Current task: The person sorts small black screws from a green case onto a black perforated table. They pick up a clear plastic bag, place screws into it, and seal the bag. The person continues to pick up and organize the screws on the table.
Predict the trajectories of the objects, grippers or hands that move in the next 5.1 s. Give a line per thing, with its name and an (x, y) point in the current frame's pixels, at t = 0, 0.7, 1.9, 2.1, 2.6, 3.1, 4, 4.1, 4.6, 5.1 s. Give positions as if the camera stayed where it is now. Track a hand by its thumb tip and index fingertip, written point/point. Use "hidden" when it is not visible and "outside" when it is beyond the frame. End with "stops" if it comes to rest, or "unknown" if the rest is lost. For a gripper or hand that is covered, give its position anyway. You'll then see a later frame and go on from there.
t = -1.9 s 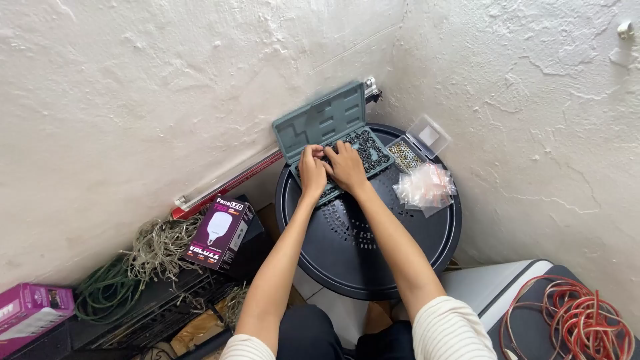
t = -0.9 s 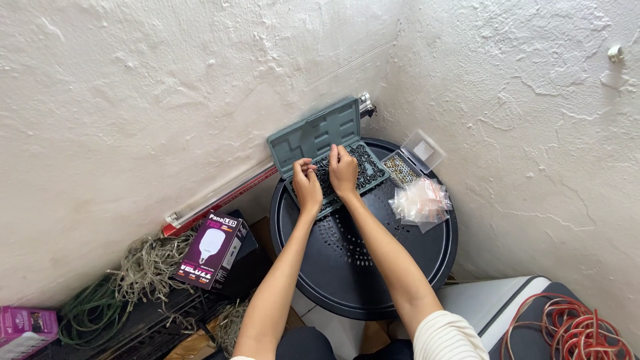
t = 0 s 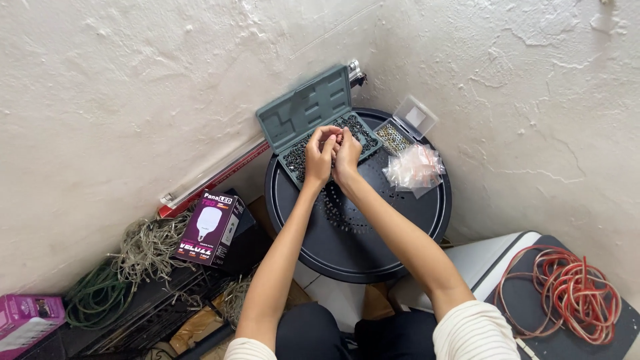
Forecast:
handful of small black screws: (335, 146) (332, 197) (312, 222) (313, 230) stops
left hand: (331, 152)/(336, 146) (325, 169)/(343, 186) (297, 173)/(312, 184) (310, 177)/(317, 183) (317, 206)/(317, 198) (304, 214)/(305, 210) (306, 209)/(303, 201) (306, 208)/(303, 200) (299, 207)/(300, 208) (310, 202)/(301, 202)
right hand: (346, 127)/(338, 138) (334, 175)/(323, 187) (330, 179)/(319, 191) (325, 175)/(316, 188) (326, 202)/(323, 194) (319, 208)/(314, 205) (313, 215)/(309, 206) (312, 214)/(309, 206) stops

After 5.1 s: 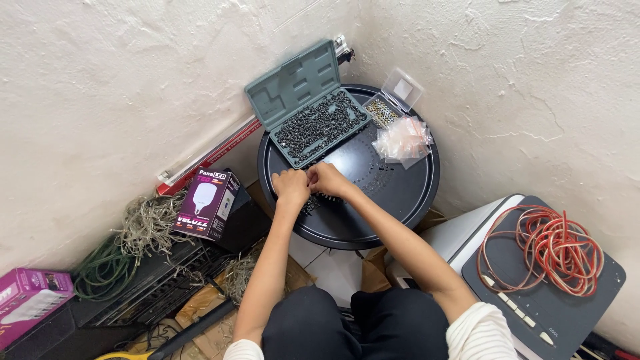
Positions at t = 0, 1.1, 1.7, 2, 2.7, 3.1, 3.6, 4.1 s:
left hand: (309, 183)/(301, 185) (298, 159)/(303, 159) (281, 160)/(290, 157) (261, 153)/(275, 146) (261, 153)/(276, 141) (261, 154)/(275, 143) (264, 153)/(275, 145) (267, 152)/(280, 141)
right hand: (310, 191)/(307, 186) (363, 142)/(350, 138) (355, 139)/(349, 136) (325, 186)/(316, 176) (320, 197)/(316, 193) (317, 195)/(315, 194) (319, 185)/(318, 186) (320, 182)/(318, 185)

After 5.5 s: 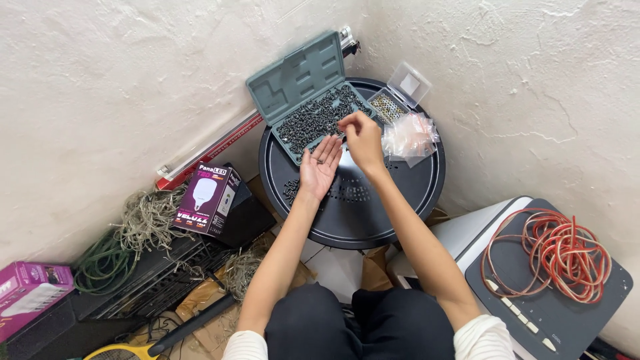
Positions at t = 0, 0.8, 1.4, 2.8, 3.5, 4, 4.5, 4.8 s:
left hand: (304, 144)/(327, 135) (324, 122)/(339, 117) (347, 161)/(345, 149) (304, 161)/(308, 166) (302, 157)/(309, 158) (302, 154)/(312, 155) (310, 148)/(328, 152) (303, 144)/(321, 147)
right hand: (351, 127)/(338, 124) (371, 149)/(364, 128) (362, 148)/(357, 134) (310, 194)/(313, 190) (311, 192)/(311, 190) (317, 175)/(315, 170) (358, 147)/(366, 137) (363, 150)/(368, 139)

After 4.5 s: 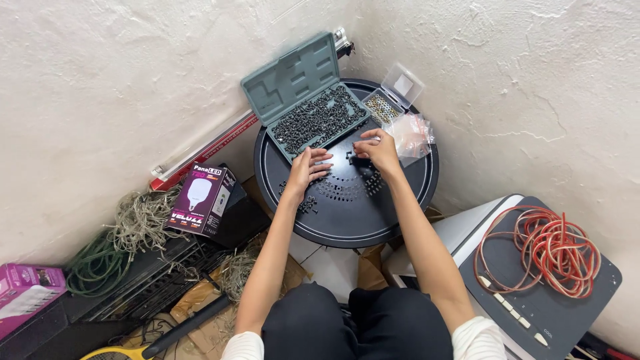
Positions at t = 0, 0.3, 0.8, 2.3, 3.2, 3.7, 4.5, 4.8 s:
left hand: (307, 146)/(325, 150) (300, 142)/(318, 145) (289, 142)/(309, 146) (286, 146)/(302, 150) (288, 146)/(303, 149) (288, 145)/(304, 148) (304, 146)/(316, 149) (330, 147)/(334, 140)
right hand: (355, 146)/(362, 136) (360, 149)/(364, 138) (363, 147)/(365, 136) (302, 201)/(303, 185) (306, 198)/(304, 195) (303, 194)/(301, 193) (325, 163)/(325, 155) (353, 150)/(354, 140)

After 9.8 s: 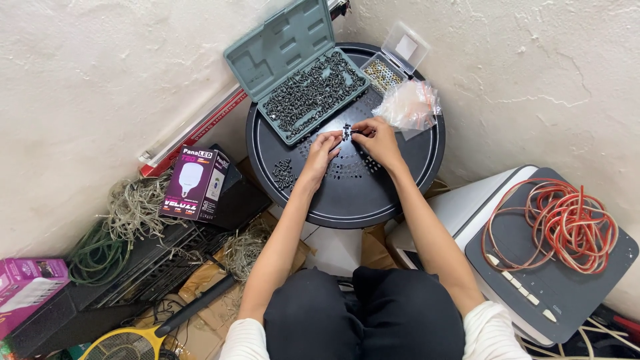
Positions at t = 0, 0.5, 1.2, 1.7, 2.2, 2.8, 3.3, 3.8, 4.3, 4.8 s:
left hand: (331, 137)/(340, 132) (331, 137)/(340, 132) (330, 136)/(339, 132) (329, 135)/(338, 131) (330, 136)/(339, 131) (327, 135)/(337, 131) (293, 126)/(305, 126) (271, 128)/(281, 129) (274, 132)/(283, 132) (277, 131)/(286, 130)
right hand: (352, 137)/(353, 128) (345, 133)/(354, 129) (351, 129)/(356, 129) (360, 131)/(356, 128) (355, 134)/(353, 127) (350, 135)/(347, 120) (318, 175)/(315, 164) (294, 190)/(292, 180) (295, 187)/(290, 179) (293, 184)/(295, 180)

